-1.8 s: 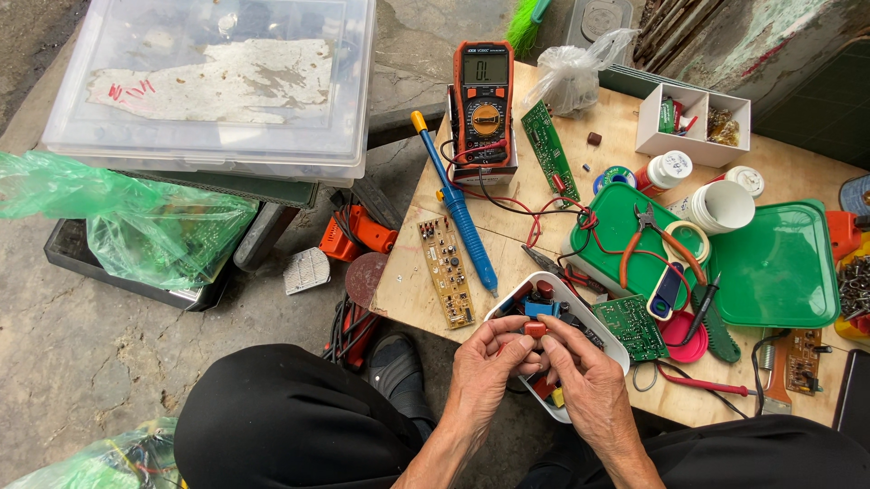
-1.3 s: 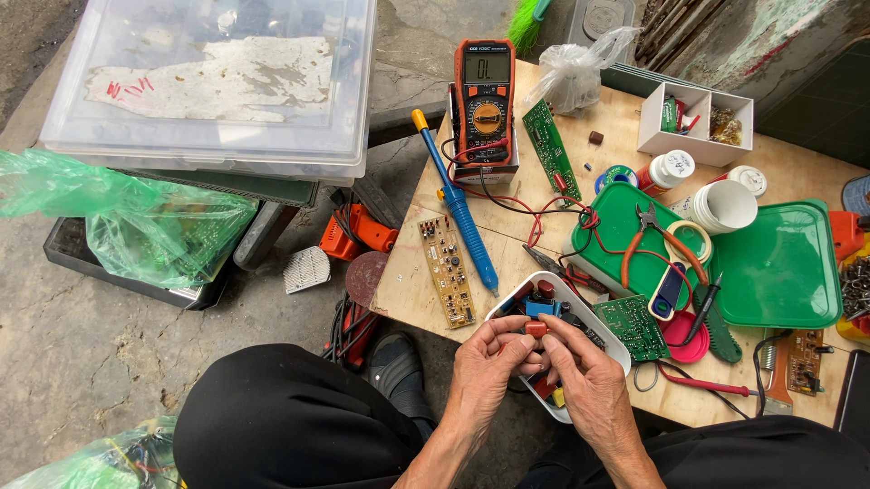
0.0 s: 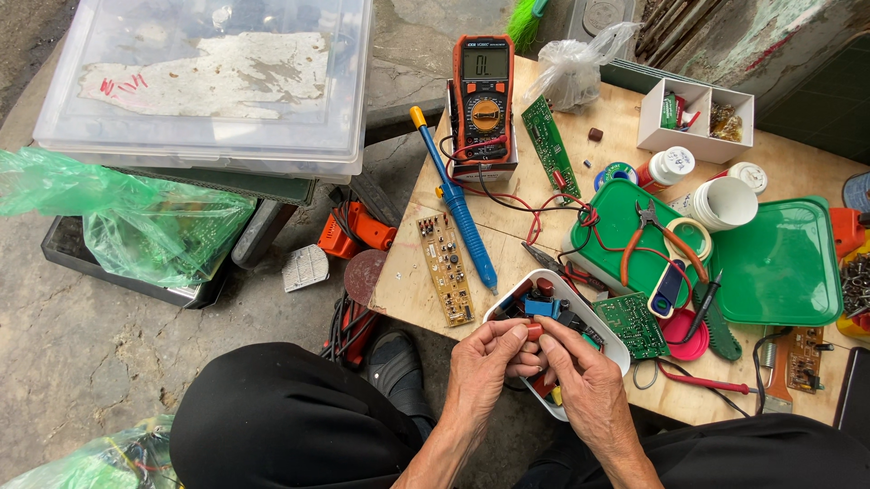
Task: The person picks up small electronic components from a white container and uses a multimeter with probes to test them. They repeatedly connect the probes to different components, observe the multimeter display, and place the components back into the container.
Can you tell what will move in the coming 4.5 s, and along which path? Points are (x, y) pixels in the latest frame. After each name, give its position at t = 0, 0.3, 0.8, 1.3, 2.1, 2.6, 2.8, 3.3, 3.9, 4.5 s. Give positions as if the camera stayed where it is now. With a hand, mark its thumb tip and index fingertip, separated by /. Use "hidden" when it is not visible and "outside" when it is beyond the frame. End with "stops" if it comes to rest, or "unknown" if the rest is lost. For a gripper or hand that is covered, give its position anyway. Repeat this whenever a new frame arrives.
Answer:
small red-brown film capacitor: (533, 331) (533, 332) (533, 330) (533, 329) (534, 328) (534, 328) (535, 328) (535, 328) (537, 332) (559, 339)
left hand: (522, 329)/(531, 324) (523, 329)/(532, 324) (522, 328)/(533, 322) (520, 328)/(532, 321) (521, 327)/(533, 320) (521, 328)/(533, 319) (522, 328)/(533, 317) (521, 328)/(533, 319) (522, 329)/(535, 321) (560, 358)/(563, 331)
right hand: (547, 342)/(534, 319) (547, 342)/(534, 319) (547, 342)/(533, 318) (547, 340)/(534, 318) (547, 341)/(534, 317) (547, 341)/(534, 317) (547, 341)/(535, 316) (547, 340)/(534, 316) (543, 343)/(535, 321) (594, 328)/(591, 313)

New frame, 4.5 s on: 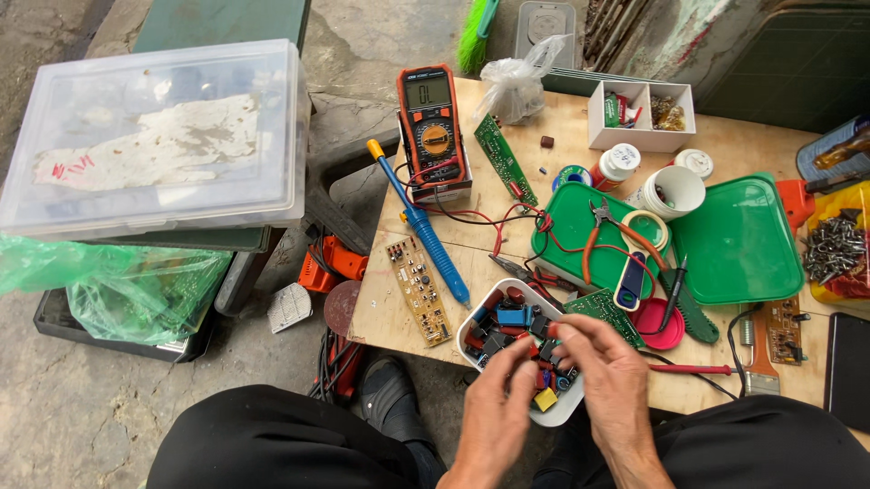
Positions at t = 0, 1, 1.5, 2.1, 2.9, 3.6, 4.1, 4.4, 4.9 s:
small red-brown film capacitor: (529, 348) (453, 347) (444, 350) (440, 319) (510, 267) (588, 208) (567, 185) (586, 266) (661, 232)
red multimeter probe: (693, 369) (693, 369) (693, 369) (693, 369) (693, 369) (693, 369) (659, 361) (636, 356) (604, 348)
black multimeter probe: (673, 295) (673, 295) (673, 295) (673, 295) (673, 295) (673, 295) (656, 295) (644, 296) (628, 296)
left hand: (531, 367)/(534, 339) (442, 350)/(449, 346) (433, 354)/(439, 348) (431, 322)/(434, 318) (554, 276)/(551, 276) (582, 209)/(585, 207) (554, 189)/(569, 186) (581, 268)/(590, 268) (661, 240)/(667, 233)
right hand: (562, 332)/(558, 317) (530, 330)/(534, 343) (482, 346)/(483, 347) (539, 265)/(537, 259) (644, 302)/(650, 293) (616, 289)/(646, 257) (638, 286)/(640, 282) (685, 244)/(688, 219) (762, 182)/(749, 181)

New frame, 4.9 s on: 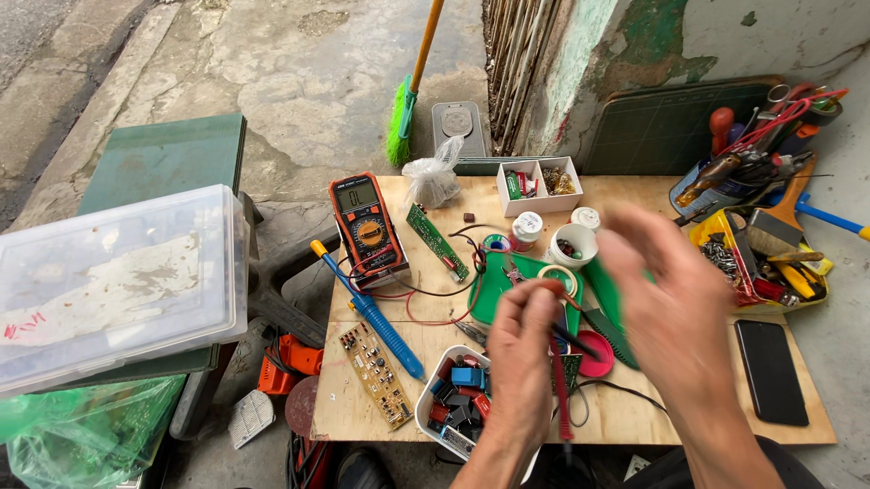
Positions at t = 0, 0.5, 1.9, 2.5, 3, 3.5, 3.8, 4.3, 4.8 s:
small red-brown film capacitor: (552, 288) (493, 309) hidden hidden hidden (379, 297) (386, 316) (386, 324) (376, 330)
red multimeter probe: (561, 394) (566, 309) (400, 254) (405, 251) (423, 251) (435, 316) (436, 329) (430, 345) (430, 349)
black multimeter probe: (571, 340) (572, 325) (410, 264) (411, 263) (439, 258) (465, 329) (462, 340) (454, 351) (453, 355)
left hand: (552, 295)/(558, 288) (481, 317)/(488, 307) (370, 271)/(369, 273) (369, 271)/(370, 274) (365, 267)/(370, 268) (364, 299)/(374, 295) (375, 321)/(377, 315) (380, 331)/(373, 318) (377, 333)/(370, 324)
right hand: (593, 246)/(594, 243) (566, 291)/(531, 287) (375, 239)/(387, 242) (375, 242)/(387, 247) (383, 242)/(391, 239) (409, 320)/(400, 323) (418, 344)/(407, 349) (411, 360)/(423, 390) (409, 363)/(424, 398)

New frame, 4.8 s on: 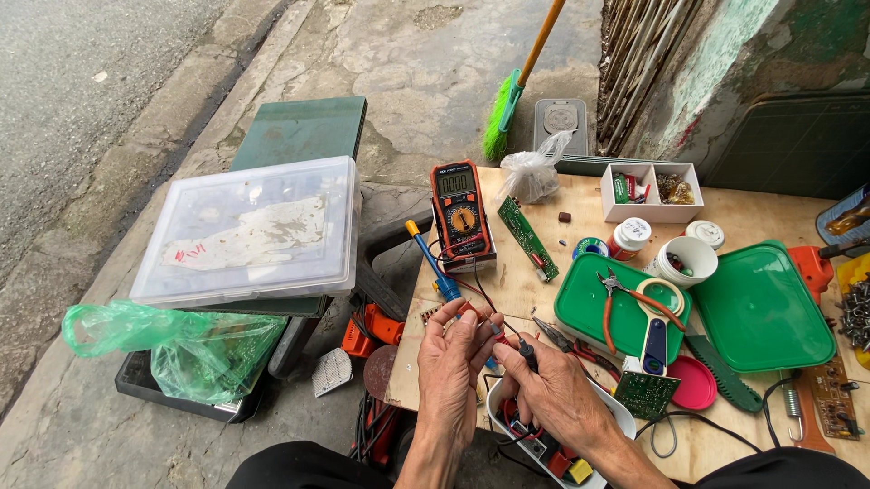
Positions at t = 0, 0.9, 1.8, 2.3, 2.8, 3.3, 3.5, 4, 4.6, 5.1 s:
small red-brown film capacitor: (466, 311) (478, 336) (486, 342) (488, 343) (487, 346) (486, 347) (486, 347) (487, 347) (486, 347) (496, 319)
red multimeter probe: (506, 344) (506, 394) (509, 397) (510, 397) (510, 390) (509, 389) (510, 389) (510, 391) (510, 393) (531, 360)
black multimeter probe: (527, 355) (539, 326) (534, 372) (534, 371) (533, 374) (532, 374) (532, 374) (532, 374) (532, 376) (547, 359)
left hand: (469, 313)/(461, 304) (494, 339)/(476, 320) (502, 349)/(483, 328) (503, 350)/(486, 330) (504, 349)/(488, 332) (503, 353)/(486, 332) (503, 352)/(487, 333) (503, 353)/(487, 333) (503, 352)/(489, 334) (514, 322)/(498, 302)
right hand: (497, 348)/(507, 386) (505, 332)/(529, 296) (512, 345)/(490, 331) (513, 346)/(491, 331) (513, 345)/(491, 331) (511, 346)/(490, 333) (512, 346)/(490, 333) (513, 346)/(490, 333) (516, 350)/(492, 331) (519, 365)/(511, 325)

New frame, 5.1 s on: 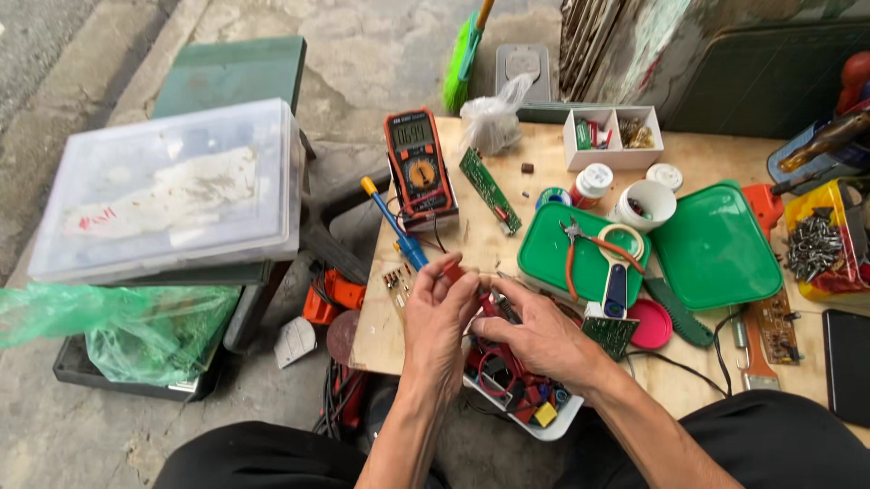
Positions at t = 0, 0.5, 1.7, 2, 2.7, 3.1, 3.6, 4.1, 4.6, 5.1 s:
red multimeter probe: (491, 312) (657, 248) (611, 246) (607, 253) (571, 279) (580, 275) (582, 279) (577, 278) (577, 281) (570, 332)
black multimeter probe: (507, 310) (657, 285) (622, 258) (617, 266) (581, 290) (588, 287) (592, 291) (586, 290) (586, 292) (578, 326)
red film capacitor: hidden (519, 359) (519, 359) (519, 359) (519, 359) (519, 359) (519, 359) (519, 359) (521, 354) (539, 349)
left hand: (472, 275)/(456, 255) (414, 343)/(421, 340) (461, 358)/(460, 367) (463, 361)/(461, 367) (456, 351)/(453, 352) (519, 402)/(529, 409) (504, 383)/(493, 393) (520, 385)/(518, 373) (538, 382)/(530, 395) (538, 359)/(541, 355)
right hand: (478, 319)/(470, 278) (661, 227)/(630, 248) (590, 252)/(590, 256) (587, 260)/(590, 266) (564, 292)/(580, 288) (571, 289)/(586, 285) (578, 295)/(590, 283) (575, 297)/(588, 282) (575, 299)/(586, 285) (547, 327)/(572, 345)

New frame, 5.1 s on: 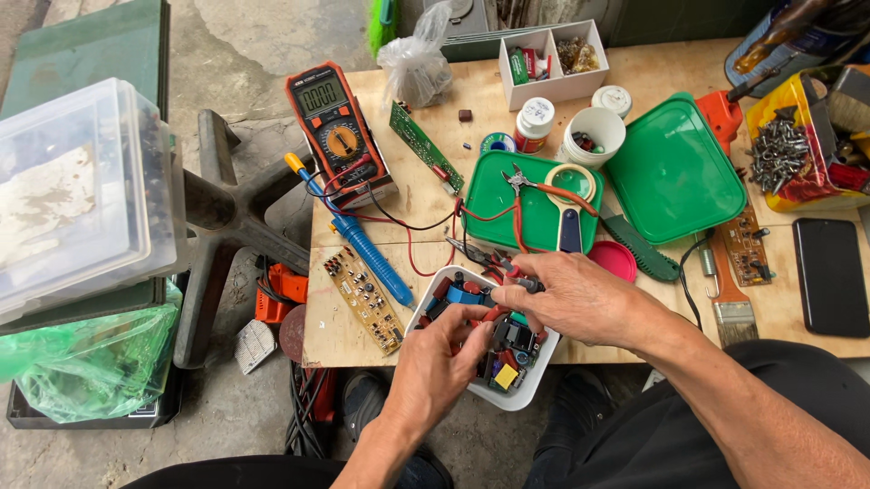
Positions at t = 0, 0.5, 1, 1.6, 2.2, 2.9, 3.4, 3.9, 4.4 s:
red multimeter probe: (521, 292) (502, 292) (504, 293) (494, 301) (497, 311) (505, 300) (502, 306) stops
black multimeter probe: (527, 284) (518, 289) (524, 288) (514, 300) (510, 301) (518, 273) stops
red film capacitor: (491, 315) (487, 309) (487, 310) (481, 310) (479, 311) (480, 294) (477, 304) stops
left hand: (491, 327)/(496, 321) (483, 322)/(476, 298) (482, 325)/(482, 296) (472, 307)/(466, 297) (468, 304)/(468, 299) (487, 322)/(475, 303) (477, 320)/(472, 295) stops
right hand: (495, 292)/(524, 306) (493, 311)/(481, 297) (495, 305)/(492, 310) (495, 320)/(471, 291) (484, 322)/(459, 289) (484, 287)/(487, 291) (480, 295)/(479, 300) stops

